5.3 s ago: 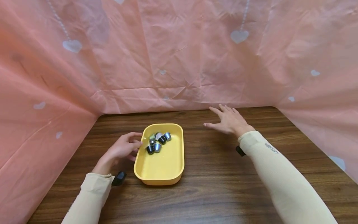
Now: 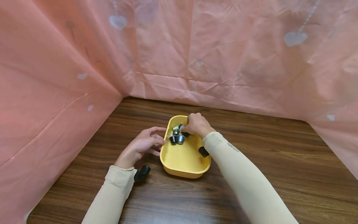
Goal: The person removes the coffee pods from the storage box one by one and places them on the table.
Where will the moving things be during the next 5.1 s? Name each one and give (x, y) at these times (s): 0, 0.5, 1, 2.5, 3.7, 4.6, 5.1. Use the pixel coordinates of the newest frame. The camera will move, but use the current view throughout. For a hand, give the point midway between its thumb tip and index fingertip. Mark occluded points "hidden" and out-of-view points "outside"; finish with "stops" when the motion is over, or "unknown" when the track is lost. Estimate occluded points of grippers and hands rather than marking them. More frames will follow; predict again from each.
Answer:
silver-blue coffee pod: hidden hidden hidden hidden (190, 125) (211, 123) (221, 126)
right hand: (188, 129) (188, 128) (190, 132) (195, 132) (195, 127) (214, 124) (224, 127)

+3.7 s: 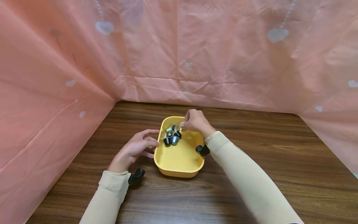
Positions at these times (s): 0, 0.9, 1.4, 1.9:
silver-blue coffee pod: (182, 125) (202, 122) (212, 124) (227, 124)
right hand: (187, 127) (205, 122) (215, 125) (229, 126)

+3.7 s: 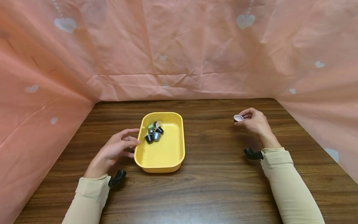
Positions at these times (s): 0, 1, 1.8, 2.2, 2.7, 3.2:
silver-blue coffee pod: (238, 119) (236, 127) (234, 128) (235, 128) (235, 128) hidden
right hand: (240, 120) (239, 127) (237, 128) (240, 118) (236, 107) (209, 109)

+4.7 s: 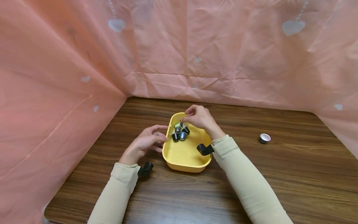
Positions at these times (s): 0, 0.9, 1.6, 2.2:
right hand: (187, 117) (186, 124) (188, 129) (188, 130)

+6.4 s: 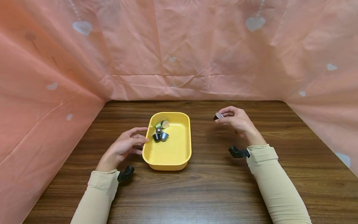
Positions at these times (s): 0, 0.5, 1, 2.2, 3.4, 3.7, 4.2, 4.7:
black coffee pod: (218, 116) (224, 118) (223, 123) (221, 128) stops
right hand: (221, 117) (226, 118) (225, 124) (223, 127) (223, 128) (223, 128) (222, 126) (222, 117)

